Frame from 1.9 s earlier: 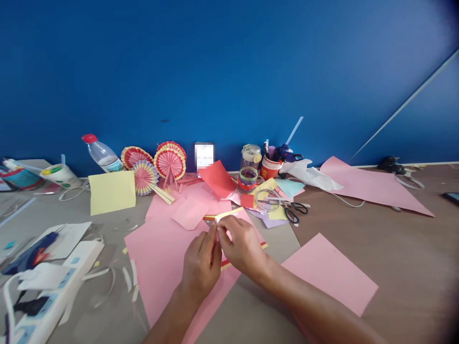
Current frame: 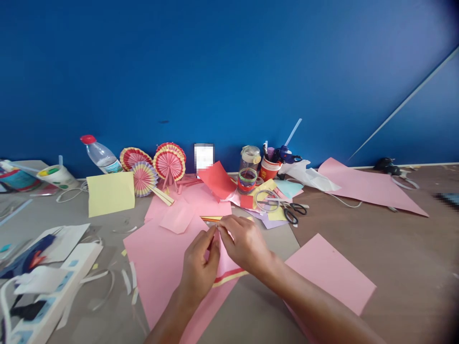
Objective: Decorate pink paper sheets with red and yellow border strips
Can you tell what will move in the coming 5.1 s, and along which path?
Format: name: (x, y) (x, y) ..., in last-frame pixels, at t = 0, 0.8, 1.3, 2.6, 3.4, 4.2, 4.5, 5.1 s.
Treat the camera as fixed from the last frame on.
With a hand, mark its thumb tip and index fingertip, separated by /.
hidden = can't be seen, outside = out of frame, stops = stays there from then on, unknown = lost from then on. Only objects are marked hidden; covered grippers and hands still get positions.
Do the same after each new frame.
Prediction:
pink sheet with red and yellow borders: (228, 256) (228, 256) (229, 256) (235, 250) (242, 254) (242, 259) stops
white tape backing strip: hidden hidden hidden (327, 193) (290, 205) stops
left hand: (216, 241)/(221, 227) (215, 243)/(222, 230) (216, 241)/(221, 226) (206, 233)/(205, 227) (215, 236)/(216, 232) (209, 230)/(210, 238) (214, 234)/(212, 242) (210, 235)/(211, 235)
right hand: (225, 227)/(221, 232) (227, 229)/(223, 236) (229, 228)/(225, 233) (354, 196)/(349, 201) (229, 221)/(221, 212) (223, 231)/(221, 241) stops

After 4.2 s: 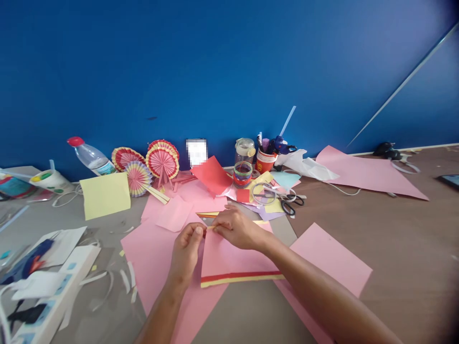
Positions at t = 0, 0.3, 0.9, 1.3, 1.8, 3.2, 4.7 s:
pink sheet with red and yellow borders: (237, 254) (238, 258) (238, 256) (241, 255) (246, 260) (223, 256) (243, 266)
red paper sheet: (212, 175) (212, 175) (212, 175) (212, 175) (212, 175) (233, 225) (258, 272)
left hand: (203, 227)/(205, 234) (208, 231)/(207, 239) (204, 232)/(205, 232) (195, 227)/(196, 226) (212, 235)/(211, 240) (202, 234)/(201, 244) (205, 240)/(208, 237)
right hand: (217, 227)/(215, 237) (216, 230)/(213, 239) (217, 227)/(215, 236) (219, 224)/(216, 233) (220, 233)/(213, 224) (265, 231)/(253, 232) (285, 237)/(282, 241)

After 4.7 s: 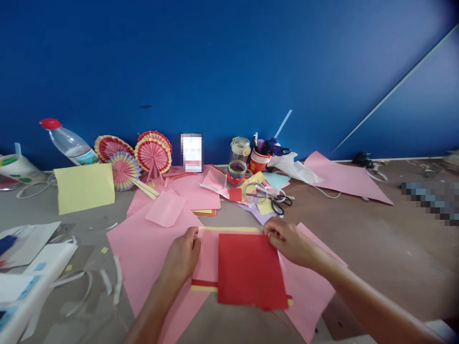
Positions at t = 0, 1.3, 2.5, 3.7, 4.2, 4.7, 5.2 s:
pink sheet with red and yellow borders: (233, 264) (272, 268) (265, 276) (267, 234) stops
red paper sheet: (250, 269) (242, 263) (243, 254) (248, 261) (246, 256) (246, 253) (245, 250)
left hand: (197, 238)/(199, 235) (211, 245)/(222, 240) (228, 250)/(230, 247) (216, 273)/(223, 264) (219, 263)/(227, 255) (218, 260)/(226, 252) (216, 259)/(224, 248)
right hand: (275, 235)/(272, 239) (265, 234)/(263, 239) (262, 224)/(254, 220) (264, 253)/(255, 257) (265, 250)/(257, 254) (264, 249)/(256, 253) (264, 245)/(256, 248)

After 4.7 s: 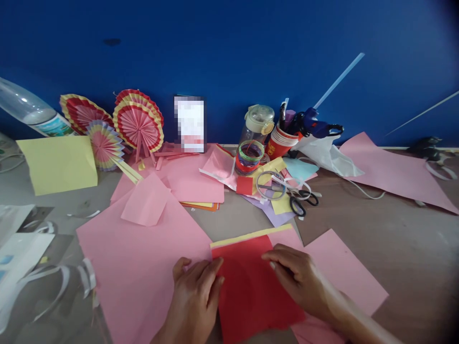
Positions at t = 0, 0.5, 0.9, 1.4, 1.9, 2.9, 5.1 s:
pink sheet with red and yellow borders: (280, 241) (280, 241) (280, 241) (280, 241) (280, 241) (280, 241) (258, 263)
red paper sheet: (253, 288) (253, 284) (253, 284) (251, 282) (251, 282) (248, 281) (248, 229)
left hand: (215, 272)/(226, 262) (211, 270)/(223, 257) (211, 269)/(222, 256) (212, 267)/(222, 255) (212, 267)/(222, 255) (214, 264)/(222, 254) (206, 249)/(220, 238)
right hand: (275, 262)/(263, 265) (275, 257)/(265, 260) (273, 258)/(263, 259) (273, 258)/(262, 260) (272, 257)/(261, 259) (273, 256)/(262, 253) (272, 233)/(282, 250)

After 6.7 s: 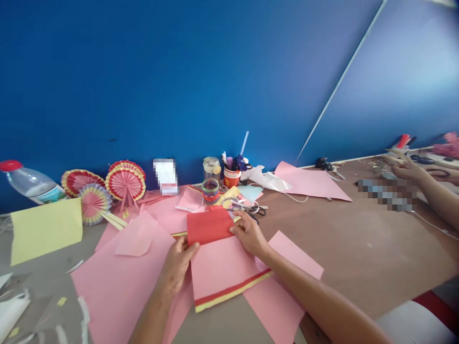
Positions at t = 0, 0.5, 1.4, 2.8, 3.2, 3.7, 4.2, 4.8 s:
pink sheet with red and yellow borders: (226, 267) (225, 270) (227, 272) (223, 269) (222, 275) (220, 278) (228, 276) (228, 276)
left hand: (202, 241)/(198, 235) (200, 240)/(196, 238) (204, 241)/(195, 233) (202, 242)/(197, 234) (199, 247)/(188, 228) (190, 252)/(201, 241) (195, 264)/(207, 254) (200, 257)/(208, 257)
right hand: (232, 227)/(232, 216) (228, 236)/(228, 213) (230, 235)/(228, 217) (238, 232)/(229, 224) (230, 243)/(220, 240) (215, 265)/(210, 253) (222, 259)/(218, 252) (242, 227)/(235, 224)

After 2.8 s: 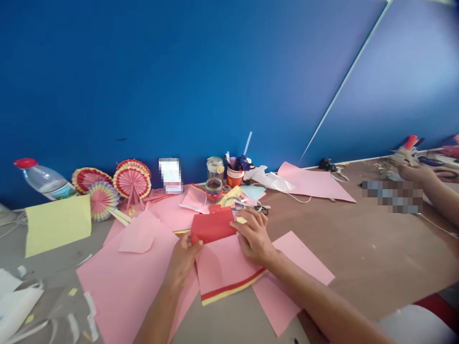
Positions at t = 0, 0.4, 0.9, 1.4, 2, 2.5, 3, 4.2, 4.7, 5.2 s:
pink sheet with red and yellow borders: (227, 264) (225, 270) (223, 272) (231, 271) stops
black-handled scissors: (255, 208) (255, 208) (255, 208) (255, 208) (255, 208) (255, 208) (248, 211) (248, 222) stops
left hand: (206, 239)/(200, 231) (203, 243)/(192, 225) (194, 248)/(204, 238) (199, 260)/(210, 251) (204, 254)/(211, 254) (213, 260)/(221, 249) stops
right hand: (241, 229)/(232, 222) (233, 241)/(223, 237) (219, 262)/(213, 250) (225, 256)/(221, 249) (244, 225)/(238, 223) (256, 210)/(250, 211) (257, 212)/(254, 206) unknown

